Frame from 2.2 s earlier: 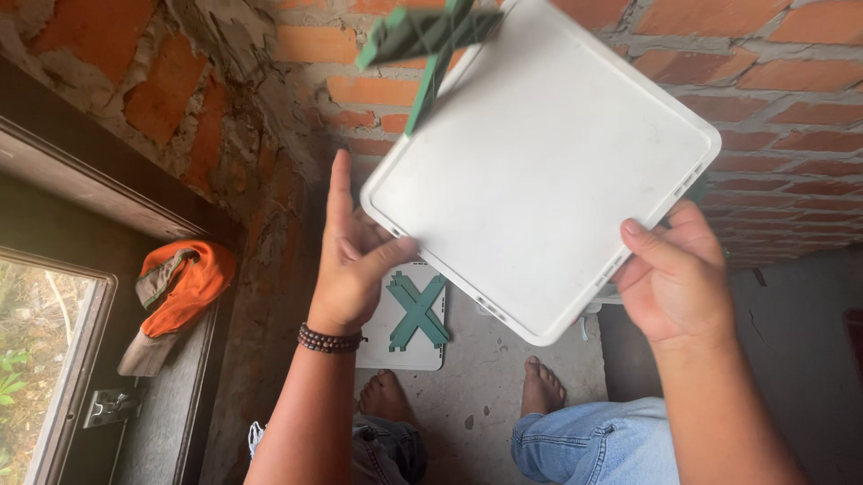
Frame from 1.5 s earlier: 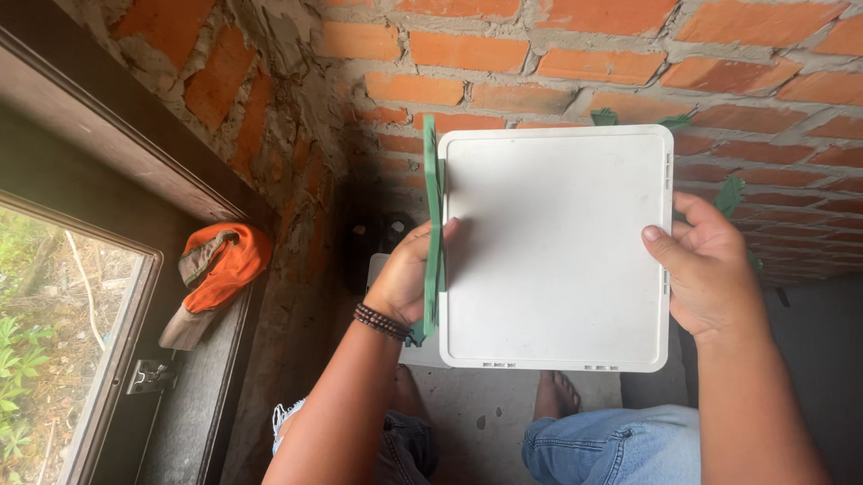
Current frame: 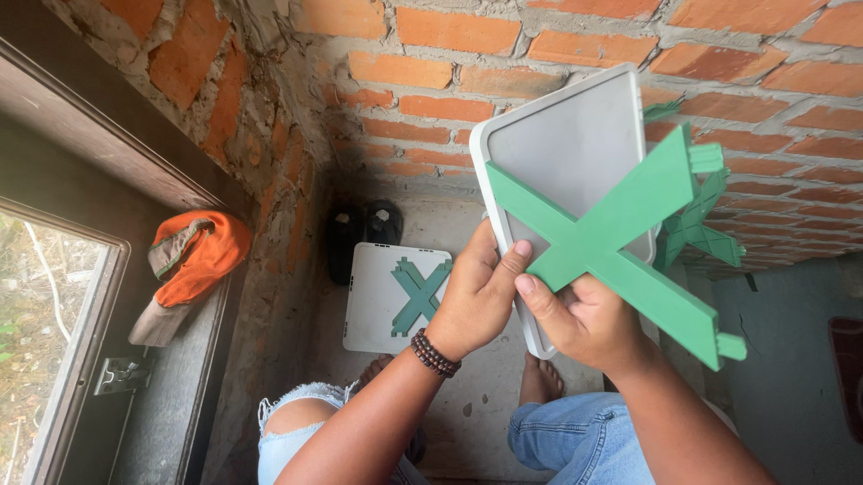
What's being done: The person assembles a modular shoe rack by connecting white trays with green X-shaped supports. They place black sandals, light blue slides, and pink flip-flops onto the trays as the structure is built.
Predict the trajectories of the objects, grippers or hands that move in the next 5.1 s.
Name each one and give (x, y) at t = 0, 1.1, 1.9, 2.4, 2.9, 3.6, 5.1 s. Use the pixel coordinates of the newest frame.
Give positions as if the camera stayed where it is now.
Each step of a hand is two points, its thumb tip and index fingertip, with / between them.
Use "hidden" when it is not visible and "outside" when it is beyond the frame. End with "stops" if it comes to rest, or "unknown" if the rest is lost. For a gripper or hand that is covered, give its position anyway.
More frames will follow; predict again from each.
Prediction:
white square tray: (566, 182) (538, 258) (350, 183) (280, 202) (307, 227) (321, 228) (322, 199)
green X-shaped support: (589, 247) (654, 295) (601, 260) (443, 305) (417, 304) (415, 297) (451, 313)
stack of green X-shaped supports: (421, 296) (421, 296) (421, 296) (421, 296) (421, 296) (392, 285) (425, 305)
left hand: (526, 244)/(532, 216) (483, 222)/(452, 208) (232, 193)/(128, 169) (220, 186)/(163, 180) (262, 207)/(251, 219) (279, 221)/(255, 212) (295, 205)/(281, 192)
right hand: (527, 278)/(532, 275) (623, 273)/(589, 259) (554, 269)/(554, 263) (427, 317)/(433, 308) (418, 314)/(427, 305) (398, 315)/(439, 289) (434, 326)/(442, 312)

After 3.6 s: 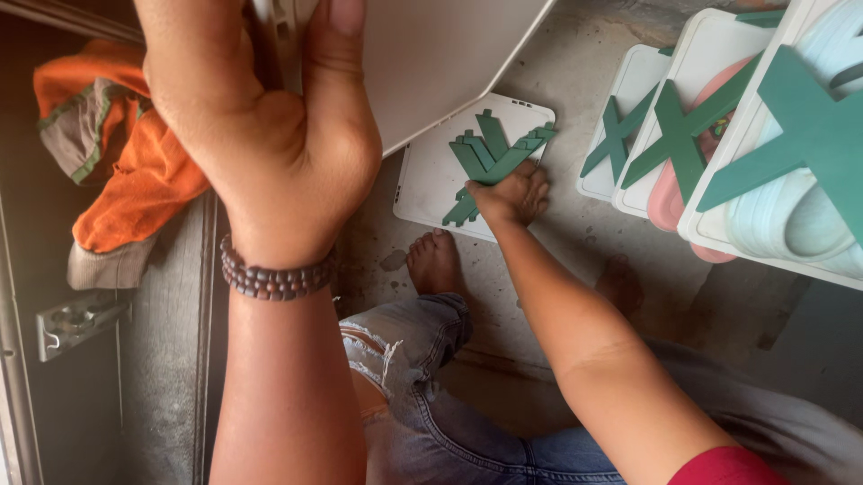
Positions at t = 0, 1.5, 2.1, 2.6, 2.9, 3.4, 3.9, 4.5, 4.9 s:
white square tray: (431, 54) outside (388, 87) (350, 194) (344, 211) (461, 162) (473, 144) (476, 203) (471, 218)
white square tray: (465, 168) (484, 197) (671, 240) (468, 229) (464, 200) (464, 167) (477, 139) (482, 202) (477, 216)
green X-shaped support: (496, 167) (550, 212) (764, 321) (603, 222) (576, 199) (535, 172) (535, 139) (528, 197) (522, 205)
stack of green X-shaped supports: (488, 162) (544, 213) outside (603, 244) (576, 204) (540, 166) (535, 128) (527, 190) (523, 199)
left hand: (329, 11)/outside outside outside (337, 54)/(372, 67) (341, 59)/(371, 74) (400, 92)/(363, 47) (408, 160)/(411, 147) (391, 164)/(385, 129) (381, 164)/(377, 128)
right hand: (467, 187)/(531, 163) (520, 220)/(534, 203) (689, 295)/(752, 247) (567, 216)/(585, 168) (550, 196)/(563, 158) (532, 170)/(543, 151) (532, 141)/(543, 123) (526, 201)/(537, 189) (521, 210)/(528, 199)

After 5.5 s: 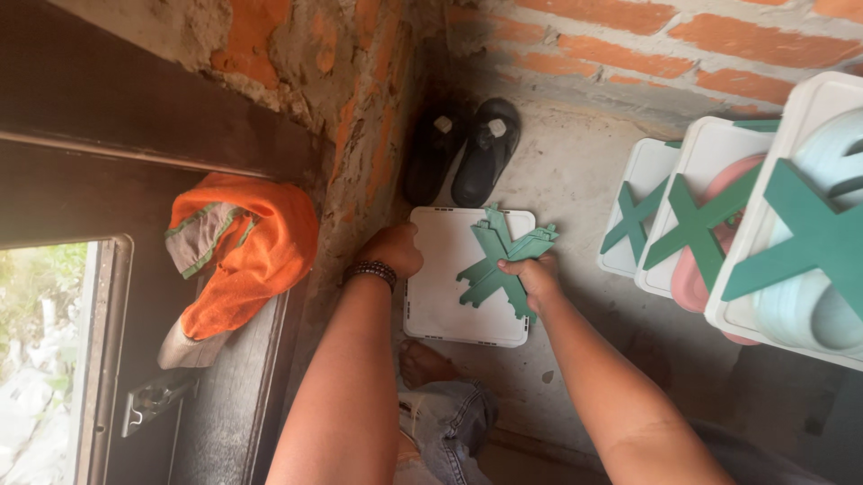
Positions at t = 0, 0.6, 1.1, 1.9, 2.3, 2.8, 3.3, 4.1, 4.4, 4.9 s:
white square tray: (468, 276) (470, 268) (476, 271) (475, 293) stops
stack of green X-shaped supports: (499, 256) (504, 252) (509, 263) (504, 274) stops
pair of light blue clogs: (816, 236) (816, 236) (816, 236) (816, 236) outside outside outside (557, 364) (503, 236) (464, 138)
left hand: (408, 254)/(415, 227) (417, 254)/(418, 226) (430, 254)/(428, 225) (463, 241)/(458, 199) (596, 333)/(588, 266) (545, 264)/(526, 211) (446, 243)/(415, 188) (383, 246)/(349, 190) (361, 234)/(328, 179) (356, 239)/(323, 179)
right hand: (502, 264)/(509, 253) (503, 260)/(511, 249) (497, 273)/(522, 262) (661, 353)/(664, 326) (831, 357)/(851, 289) (844, 315)/(853, 278) outside (569, 380)/(564, 360) (503, 258)/(506, 239) (456, 196)/(464, 166)

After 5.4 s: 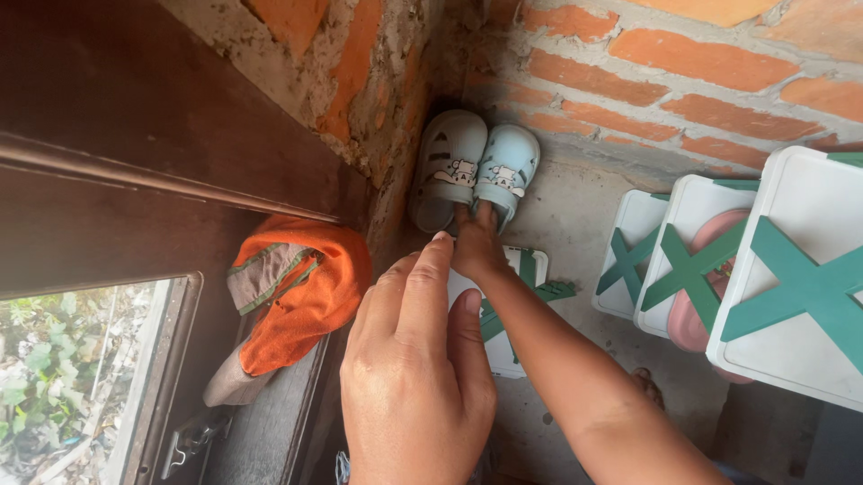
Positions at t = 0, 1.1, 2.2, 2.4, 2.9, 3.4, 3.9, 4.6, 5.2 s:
pair of light blue clogs: (475, 172) (515, 194) stops
pair of pink flip-flops: (715, 283) (715, 283) (674, 337) (688, 345) (646, 357) (523, 320) (482, 148) (480, 166) (461, 170)
left hand: (464, 294)/(439, 232) (564, 289)/(551, 251) (626, 324)/(611, 303) (644, 329)/(637, 303) (654, 341)/(656, 310) (547, 310)/(549, 259) (493, 290)/(481, 234) (509, 271)/(497, 214) (688, 369)/(705, 326)
right hand: (445, 239)/(462, 196) (489, 274)/(487, 276) (715, 267)/(713, 263) (708, 269)/(707, 269) (674, 346)/(675, 360) (538, 332)/(549, 346) (473, 175)/(486, 183) (464, 188)/(485, 147) (563, 352)/(556, 343)

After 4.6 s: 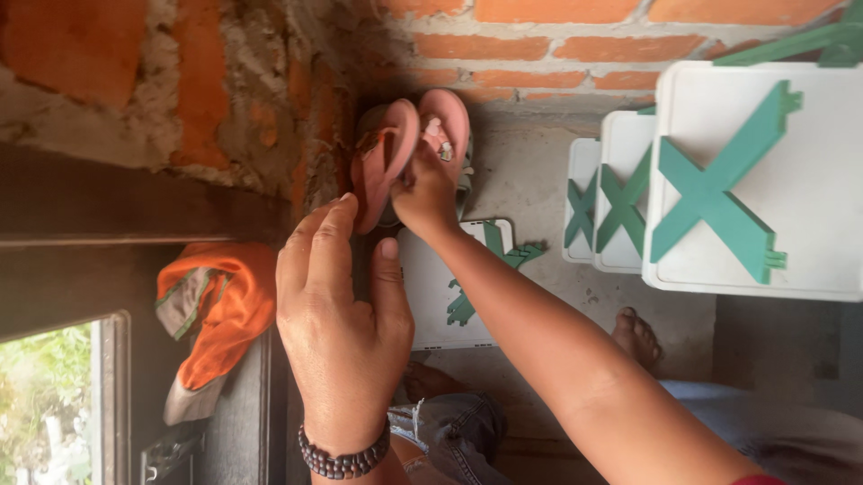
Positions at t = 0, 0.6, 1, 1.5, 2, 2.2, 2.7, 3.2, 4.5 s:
white and green shoe rack: (728, 186) (728, 186) (728, 186) (740, 181) (732, 191) (725, 185) (716, 172) (702, 182) (802, 217)
green X-shaped support: (709, 193) (709, 193) (709, 193) (716, 182) (741, 149) (733, 149) (694, 170) (665, 188) outside
left hand: (382, 243)/(349, 196) (581, 287)/(578, 243) (646, 303)/(662, 258) (646, 315)/(663, 264) (626, 311)/(637, 279) (614, 314)/(623, 282) (603, 311)/(609, 280) (624, 284)/(620, 237) (672, 284)/(656, 240)
right hand: (397, 180)/(403, 137) (545, 309)/(538, 302) (599, 311)/(609, 290) (675, 253)/(663, 241) (676, 256)/(673, 254) (674, 258)/(672, 256) (653, 250)/(649, 245) (648, 263)/(648, 258) (652, 257)/(668, 246)

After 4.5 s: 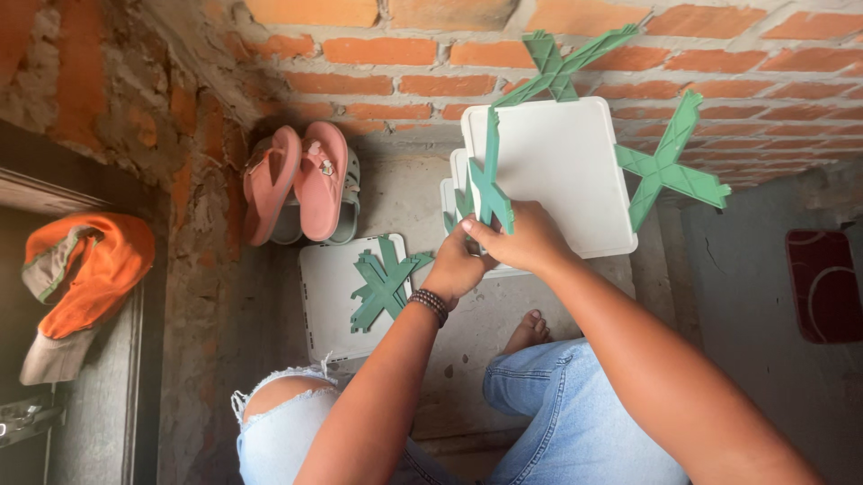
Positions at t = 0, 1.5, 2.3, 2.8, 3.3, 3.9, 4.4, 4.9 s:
green X-shaped support: (488, 186) (498, 179) (486, 161) (482, 163) (489, 166) (490, 169) (499, 173) (414, 218)
left hand: (500, 255)/(489, 224) (504, 257)/(488, 219) (472, 188)/(464, 162) (473, 186)/(464, 161) (483, 192)/(472, 163) (477, 190)/(469, 161) (451, 177)/(434, 150) (375, 228)/(378, 226)
right hand: (468, 227)/(486, 221) (479, 218)/(488, 201) (464, 172)/(474, 175) (466, 178)/(467, 195) (474, 180)/(475, 195) (475, 173)/(471, 184) (479, 180)/(484, 182) (443, 253)/(452, 235)

